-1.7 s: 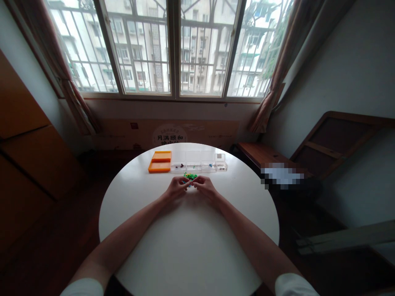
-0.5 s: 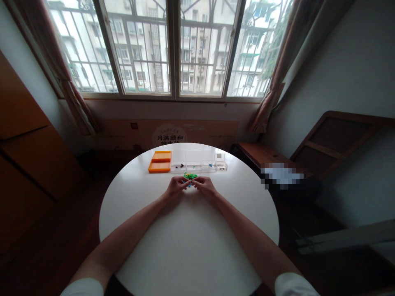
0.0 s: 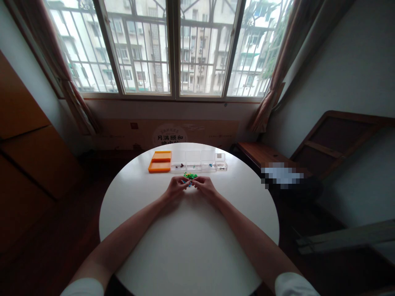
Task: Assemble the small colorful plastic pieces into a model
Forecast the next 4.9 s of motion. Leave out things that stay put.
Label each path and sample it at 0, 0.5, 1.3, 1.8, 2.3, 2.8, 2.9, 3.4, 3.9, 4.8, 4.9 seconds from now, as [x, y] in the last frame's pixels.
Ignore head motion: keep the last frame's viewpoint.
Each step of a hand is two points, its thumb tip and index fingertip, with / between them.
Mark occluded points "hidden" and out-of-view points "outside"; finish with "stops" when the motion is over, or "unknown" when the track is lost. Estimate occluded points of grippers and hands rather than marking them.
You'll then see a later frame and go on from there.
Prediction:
tiny dark plastic piece: hidden [192, 180] [194, 176] [190, 167] hidden hidden hidden hidden hidden hidden hidden
right hand: [193, 182]/[192, 182] [192, 182]/[191, 181] [192, 176]/[192, 176] [190, 168]/[190, 165] [199, 179]/[196, 178] [195, 184]/[191, 180] [195, 184]/[192, 181] [195, 184]/[194, 183] [195, 182]/[194, 183] [199, 183]/[198, 184] [199, 184]/[197, 185]

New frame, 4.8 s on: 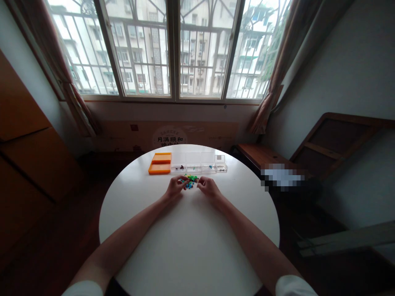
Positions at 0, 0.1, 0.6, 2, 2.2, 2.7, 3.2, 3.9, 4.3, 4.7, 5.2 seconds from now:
right hand: [199, 185]/[198, 185] [199, 186]/[197, 187] [192, 184]/[191, 184] [192, 183]/[191, 184] [192, 184]/[190, 184] [192, 185]/[190, 183] [192, 184]/[190, 183] [192, 184]/[191, 183] [191, 184]/[190, 183] stops

